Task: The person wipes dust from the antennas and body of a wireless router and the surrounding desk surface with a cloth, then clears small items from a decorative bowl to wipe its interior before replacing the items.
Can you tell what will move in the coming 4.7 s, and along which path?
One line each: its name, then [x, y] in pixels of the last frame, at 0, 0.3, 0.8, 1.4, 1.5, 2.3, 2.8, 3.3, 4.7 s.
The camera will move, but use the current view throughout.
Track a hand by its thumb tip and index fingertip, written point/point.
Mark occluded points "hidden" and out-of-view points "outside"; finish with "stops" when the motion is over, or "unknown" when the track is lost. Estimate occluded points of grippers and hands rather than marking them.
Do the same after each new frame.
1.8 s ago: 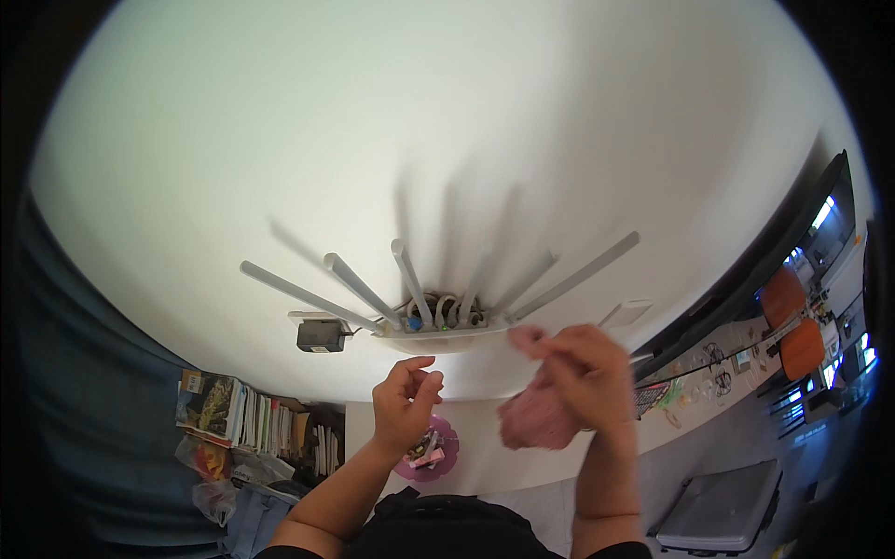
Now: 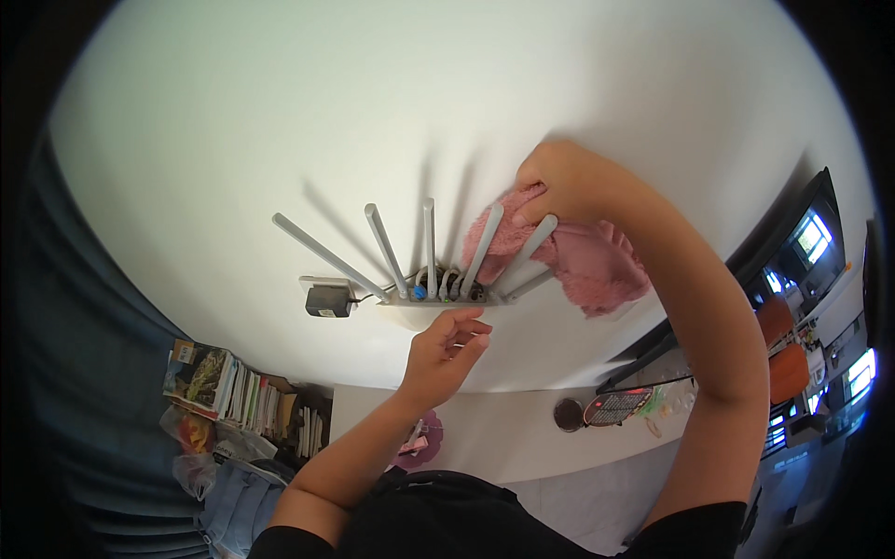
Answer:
pink fluffy cloth: [571, 256] [530, 233] [589, 228] [476, 244] [481, 247] [446, 230] [583, 146] [477, 393] [404, 320]
left hand: [485, 340]/[478, 310] [497, 341]/[489, 306] [484, 335]/[475, 302] [461, 330]/[451, 301] [457, 326]/[446, 296] [454, 326]/[423, 276] [451, 324]/[417, 271] [464, 398]/[458, 345] [415, 330]/[403, 307]
right hand: [534, 213]/[537, 196] [508, 200]/[506, 192] [556, 168]/[565, 159] [459, 199]/[463, 196] [467, 204]/[462, 200] [458, 187]/[445, 190] [651, 70]/[637, 68] [510, 383]/[502, 374] [427, 388]/[425, 370]

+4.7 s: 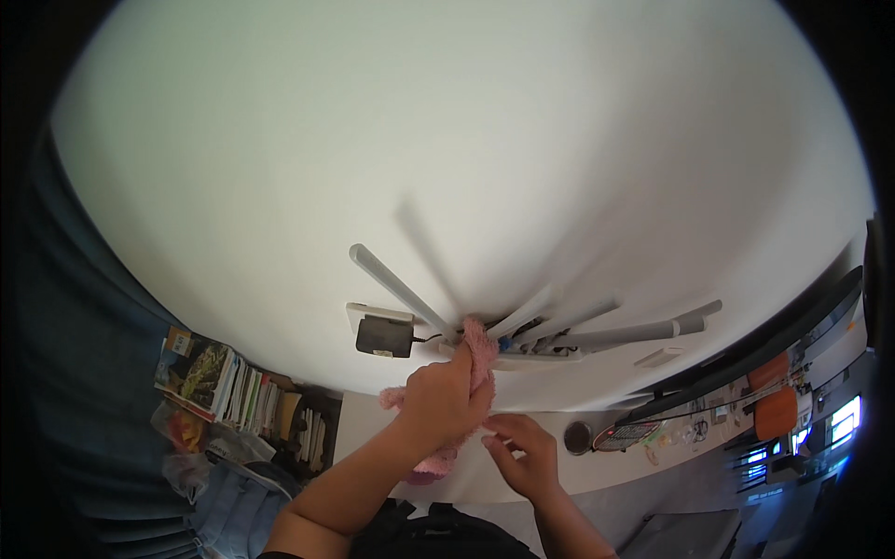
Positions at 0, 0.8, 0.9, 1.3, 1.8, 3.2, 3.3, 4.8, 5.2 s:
pink fluffy cloth: [473, 366] [445, 390] [434, 375] [444, 374] [452, 369] [441, 418] [436, 427] [330, 376] [350, 389]
left hand: [486, 379]/[471, 349] [462, 393]/[447, 364] [451, 385]/[436, 366] [444, 379]/[436, 349] [465, 381]/[441, 348] [451, 405]/[448, 389] [430, 404]/[427, 388] [332, 331]/[334, 310] [348, 327]/[351, 312]
right hand: [489, 438]/[488, 420] [487, 390]/[491, 376] [487, 392]/[492, 378] [482, 397]/[487, 384] [476, 400]/[479, 388] [465, 409]/[459, 391] [451, 419]/[443, 397] [381, 356]/[379, 351] [379, 370]/[381, 357]

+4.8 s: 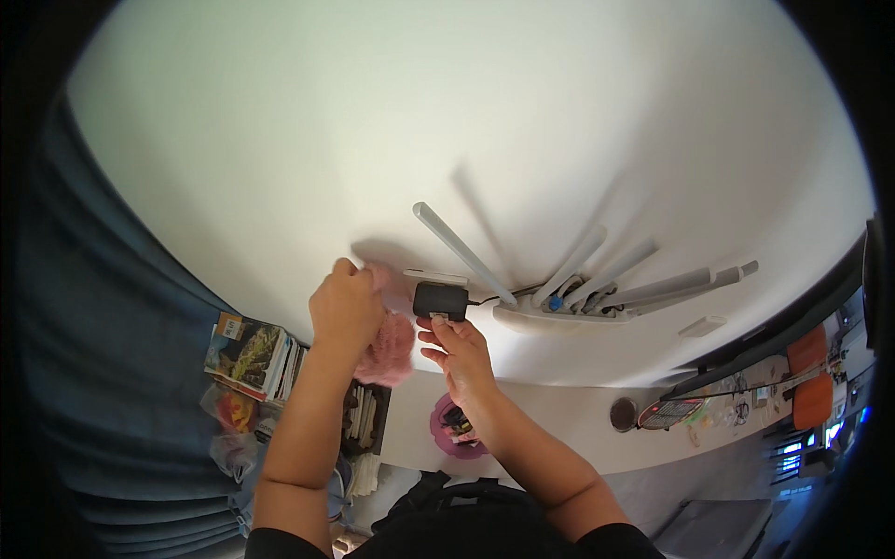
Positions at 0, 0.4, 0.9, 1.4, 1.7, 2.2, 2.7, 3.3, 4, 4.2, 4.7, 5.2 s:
pink fluffy cloth: [386, 342] [406, 355] [433, 398] [431, 348] [436, 363] [437, 384] [350, 326] [381, 293] [415, 332] [413, 332] [446, 405] [494, 362]
left hand: [388, 299]/[389, 279] [403, 295]/[406, 281] [424, 371]/[420, 354] [418, 343]/[414, 334] [424, 341]/[420, 330] [412, 352]/[422, 331] [430, 316]/[447, 297] [386, 306]/[397, 287] [409, 318]/[407, 317] [411, 329]/[409, 323] [448, 378]/[446, 344] [449, 370]/[440, 347]
right hand: [435, 323]/[433, 319] [434, 337]/[435, 324] [459, 352]/[457, 348] [469, 306]/[461, 307] [464, 317]/[456, 318] [453, 347]/[463, 344] [442, 346]/[457, 332] [436, 349]/[449, 334] [436, 370]/[448, 354] [442, 372]/[454, 358] [455, 361]/[462, 352] [533, 343]/[527, 330]

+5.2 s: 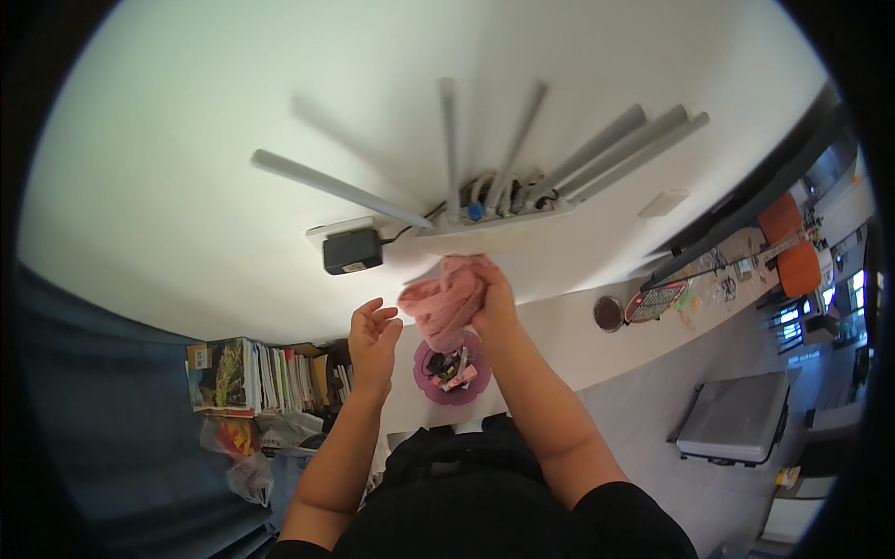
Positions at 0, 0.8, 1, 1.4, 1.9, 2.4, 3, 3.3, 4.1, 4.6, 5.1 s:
pink fluffy cloth: [445, 298] [536, 256] [564, 235] [579, 245] [575, 282] [552, 330] [597, 281] [574, 248] [561, 274] [575, 268] [553, 275]
left hand: [398, 321]/[382, 300] [452, 261]/[399, 244] [447, 263]/[414, 259] [478, 267]/[473, 271] [564, 262]/[554, 255] [547, 279]/[538, 273] [548, 274]/[552, 278] [542, 278]/[534, 266] [502, 264]/[492, 244] [497, 264]/[487, 249] [428, 266]/[429, 264]
right hand: [479, 265]/[470, 253] [550, 249]/[559, 229] [572, 239]/[579, 218] [590, 246]/[586, 224] [580, 293]/[581, 256] [551, 318]/[540, 312] [590, 268]/[595, 244] [585, 249]/[607, 210] [565, 267]/[566, 240] [571, 259]/[584, 228] [542, 278]/[561, 245]

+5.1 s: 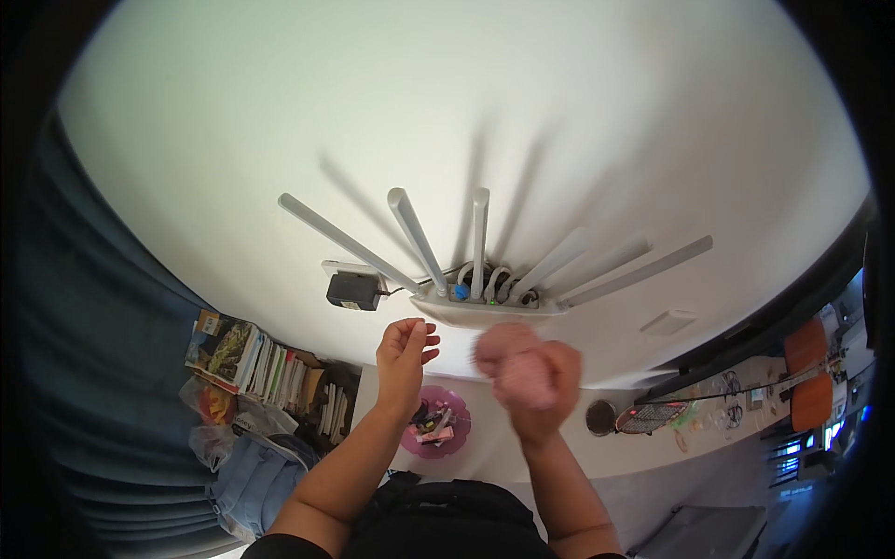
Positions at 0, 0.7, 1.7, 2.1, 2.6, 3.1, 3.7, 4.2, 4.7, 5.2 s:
pink fluffy cloth: [517, 366] [427, 345] [426, 374] [418, 373] [435, 351] [506, 356] [494, 345] [530, 356] [519, 365] [428, 334]
left hand: [419, 324]/[423, 323] [395, 330]/[404, 328] [400, 353]/[409, 354] [400, 350]/[410, 348] [411, 356]/[419, 347] [442, 372]/[444, 351] [425, 344]/[399, 301] [439, 353]/[407, 295] [431, 356]/[408, 297] [413, 360]/[399, 312]
right hand: [509, 366]/[532, 341] [423, 331]/[439, 302] [417, 379]/[420, 333] [420, 378]/[421, 330] [443, 350]/[453, 323] [550, 363]/[554, 353] [479, 350]/[513, 346] [518, 353]/[547, 352] [487, 365]/[522, 368] [421, 350]/[433, 334]

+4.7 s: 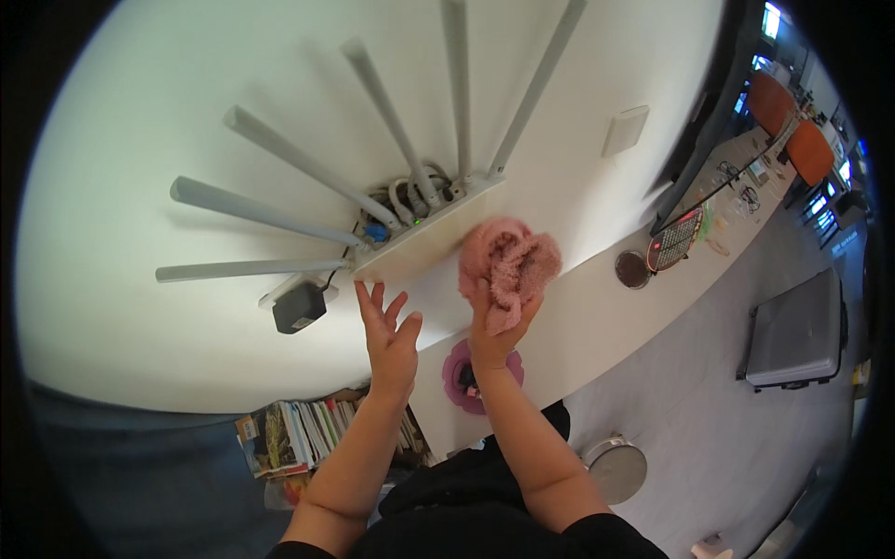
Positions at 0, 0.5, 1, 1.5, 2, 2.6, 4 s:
pink fluffy cloth: [506, 268] [397, 299] [404, 320] [473, 292] [538, 232] [374, 329] [478, 336]
purple scalloped bowl holding small items: [477, 376] [477, 376] [477, 376] [477, 376] [477, 376] [477, 376] [486, 504]
left hand: [416, 317]/[359, 279] [407, 333]/[366, 298] [392, 344]/[363, 322] [391, 340]/[370, 323] [397, 366]/[380, 359] [458, 429]/[445, 427] [509, 522]/[505, 519]
right hand: [475, 289]/[510, 269] [403, 318]/[400, 296] [413, 331]/[397, 298] [475, 304]/[467, 279] [524, 244]/[529, 230] [380, 351]/[381, 327] [492, 332]/[485, 322]

